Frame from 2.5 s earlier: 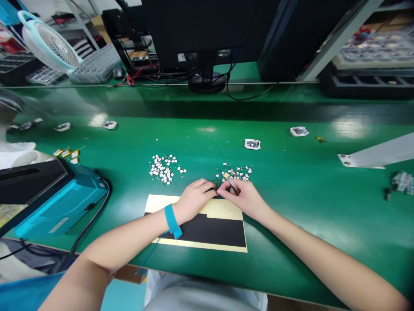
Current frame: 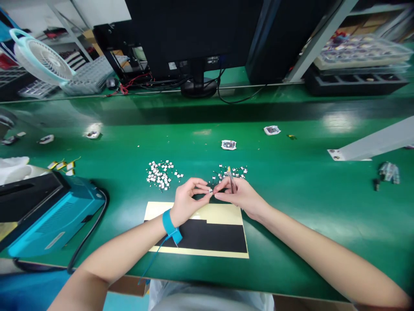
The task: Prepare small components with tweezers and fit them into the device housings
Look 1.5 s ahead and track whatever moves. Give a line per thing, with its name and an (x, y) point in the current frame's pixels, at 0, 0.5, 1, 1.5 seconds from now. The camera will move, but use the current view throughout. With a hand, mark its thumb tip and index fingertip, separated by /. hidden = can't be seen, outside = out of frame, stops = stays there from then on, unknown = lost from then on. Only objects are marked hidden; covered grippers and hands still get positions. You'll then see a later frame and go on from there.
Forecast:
left hand: (210, 195)/(206, 185) (212, 196)/(209, 190) (212, 196)/(207, 190) (196, 183)/(201, 178)
right hand: (214, 195)/(220, 192) (212, 195)/(215, 196) (214, 194)/(222, 194) (224, 185)/(227, 186)

